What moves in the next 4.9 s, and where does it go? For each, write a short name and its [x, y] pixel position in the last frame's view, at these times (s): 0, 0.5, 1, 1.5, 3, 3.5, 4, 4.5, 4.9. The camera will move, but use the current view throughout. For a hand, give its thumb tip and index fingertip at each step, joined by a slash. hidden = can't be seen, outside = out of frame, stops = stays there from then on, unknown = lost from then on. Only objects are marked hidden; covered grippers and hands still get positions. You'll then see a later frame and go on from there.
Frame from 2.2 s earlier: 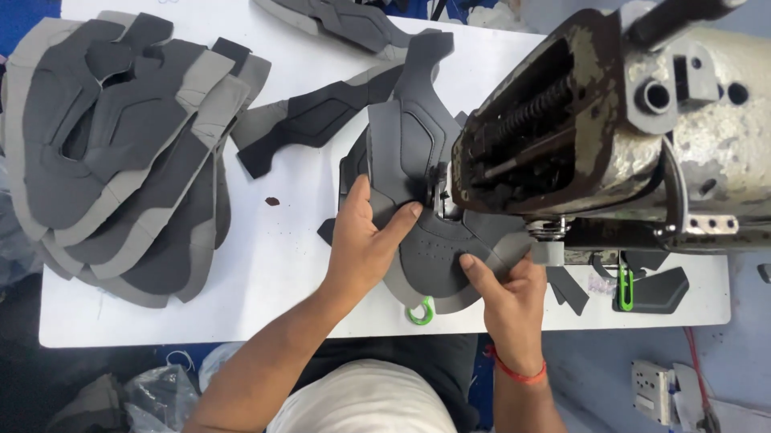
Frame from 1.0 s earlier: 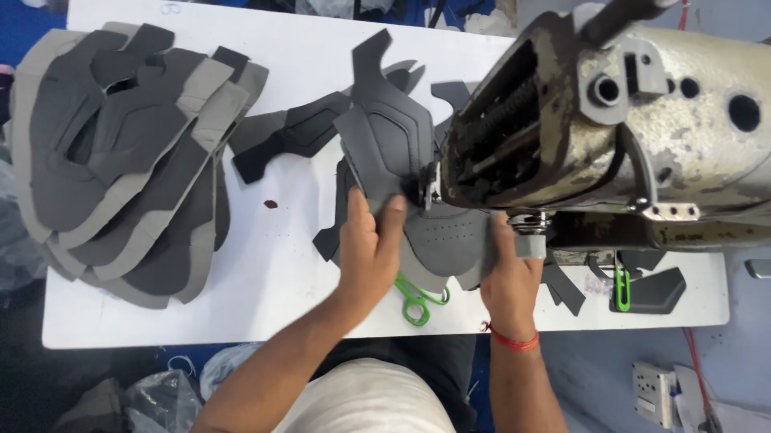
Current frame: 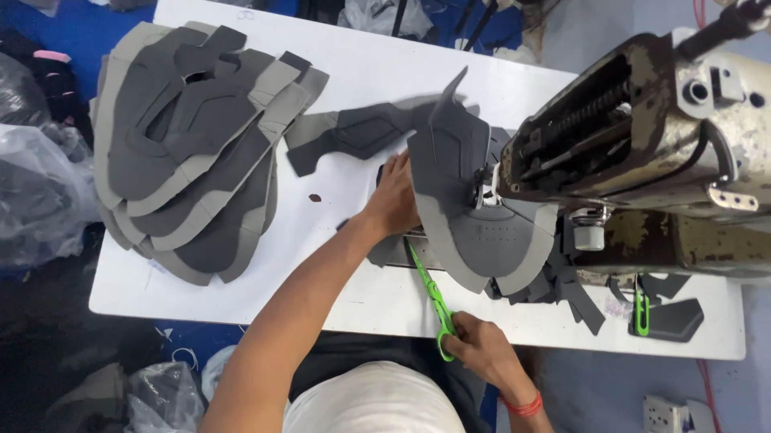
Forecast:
green-handled scissors: [436, 301] [429, 296] [371, 228] [408, 270] [418, 269] stops
black and grey shoe upper: [482, 219] [482, 219] [482, 219] [482, 219] [457, 195] [461, 172] [442, 175] stops
black and grey shoe upper: [367, 135] [340, 175] [314, 195] [331, 66] hidden hidden hidden hidden hidden
left hand: [439, 210]/[436, 152] [322, 154]/[338, 108] [306, 198]/[310, 154] [347, 126]/[337, 118] [469, 206]/[471, 206] [474, 181]/[479, 182] [432, 270]/[429, 276] [137, 152]/[137, 154] [167, 121]/[122, 109]
right hand: [446, 338]/[457, 341] [420, 339]/[432, 336] [381, 285]/[381, 286] [412, 302]/[434, 284] [534, 222]/[534, 216] [549, 222]/[535, 228] [569, 231]/[569, 234] [568, 202]/[570, 193] [579, 298]/[584, 284]

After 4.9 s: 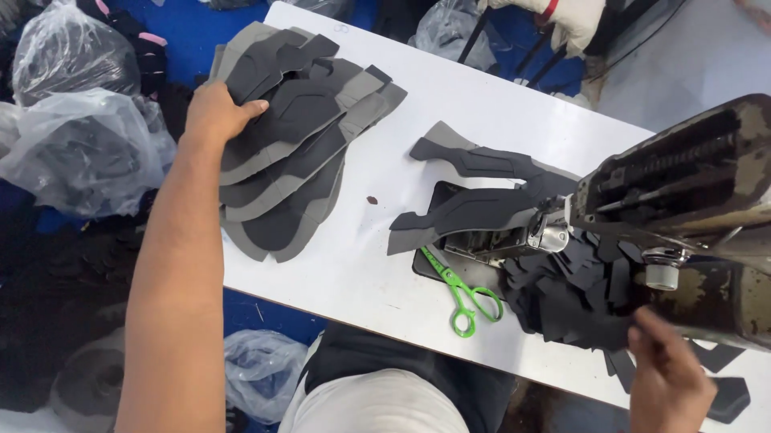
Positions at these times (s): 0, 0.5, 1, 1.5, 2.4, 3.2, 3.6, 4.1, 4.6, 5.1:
black and grey shoe upper: [279, 102] [259, 113] [444, 317] [520, 317] [544, 321] [500, 330] [492, 329] stops
small black overlay panel: [596, 330] [439, 337] [480, 354] [664, 376] [509, 324] [471, 308] [465, 308] [467, 307] stops
left hand: [265, 104]/[229, 89] [242, 72]/[223, 53] [399, 329]/[403, 296] [497, 339]/[496, 316] [497, 336]/[496, 319] [465, 333]/[462, 305] [463, 335]/[454, 303] [463, 334]/[457, 303] [435, 314]/[440, 311] [458, 332]/[458, 312]
right hand: [633, 336]/[641, 322] [481, 364]/[467, 352] [474, 376]/[475, 354] [656, 402]/[674, 389] [492, 369]/[499, 347] [515, 363]/[504, 336] [499, 362]/[491, 334] [487, 362]/[494, 330] [487, 361]/[494, 333] [484, 363]/[493, 339]

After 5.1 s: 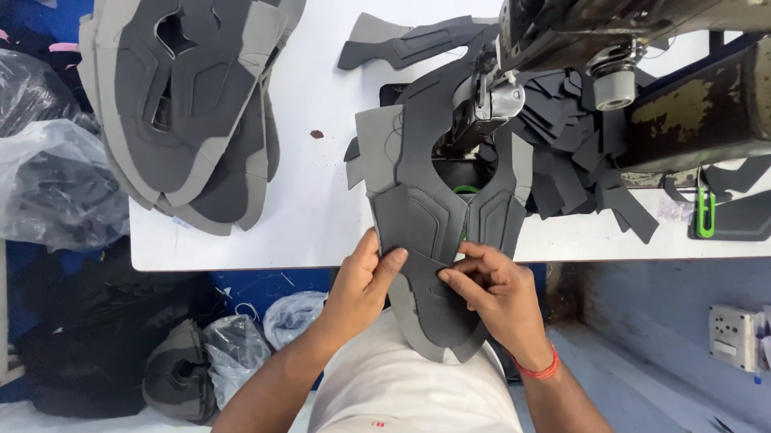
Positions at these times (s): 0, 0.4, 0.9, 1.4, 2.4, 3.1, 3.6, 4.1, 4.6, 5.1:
black and grey shoe upper: [448, 238] [451, 237] [456, 240] [464, 240] [463, 240] [462, 230] [520, 233] [525, 237] [521, 230] [478, 209]
small black overlay panel: [419, 224] [420, 231] [411, 228] [406, 224] [408, 227] [423, 232] [499, 245] [508, 244] [508, 235] [474, 215]
left hand: [406, 255]/[406, 233] [429, 282]/[429, 267] [427, 274]/[426, 266] [425, 269]/[421, 259] [427, 274]/[426, 258] [435, 281]/[434, 264] [490, 285]/[483, 252] [495, 238]/[458, 241] [492, 218]/[448, 229] [477, 167]/[430, 182]
right hand: [450, 275]/[455, 248] [453, 282]/[461, 253] [519, 267]/[522, 237] [513, 270]/[528, 246] [516, 267]/[529, 240] [458, 283]/[459, 253] [514, 291]/[522, 273] [515, 289]/[523, 273] [510, 280]/[519, 269] [465, 274]/[480, 268]

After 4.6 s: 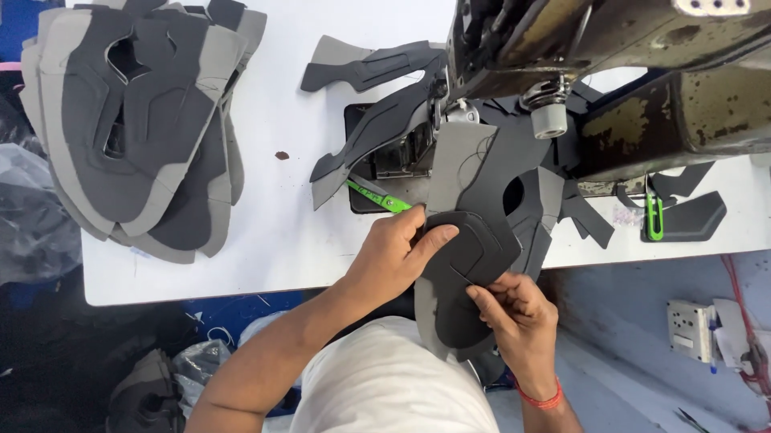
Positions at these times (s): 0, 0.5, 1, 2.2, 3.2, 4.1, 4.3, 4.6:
black and grey shoe upper: [482, 243] [441, 224] [400, 223] [418, 208] [464, 206] [464, 183] [466, 178] [429, 181]
small black overlay panel: [470, 248] [438, 230] [413, 214] [430, 174] [447, 167] [444, 148] stops
left hand: [453, 233]/[414, 244] [438, 184]/[394, 199] [418, 163]/[388, 179] [419, 131]/[389, 155] [438, 154]/[411, 125] [427, 160]/[407, 117] [428, 147]/[408, 106] [418, 123]/[430, 82]
right hand: [475, 291]/[483, 280] [432, 287]/[446, 280] [388, 267]/[400, 257] [436, 225]/[475, 162] [479, 203]/[492, 124] [475, 172]/[488, 159] [474, 166]/[495, 175] [452, 172]/[466, 140]

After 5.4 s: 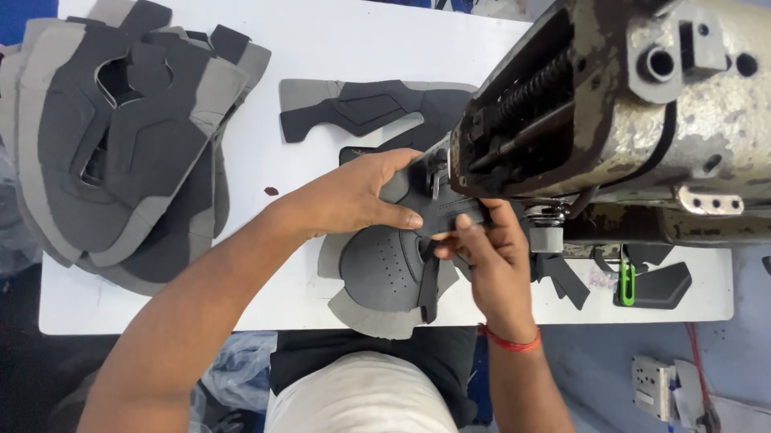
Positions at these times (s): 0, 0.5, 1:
right hand: [460, 219]/[466, 189] [466, 219]/[462, 200] [466, 217]/[460, 204]

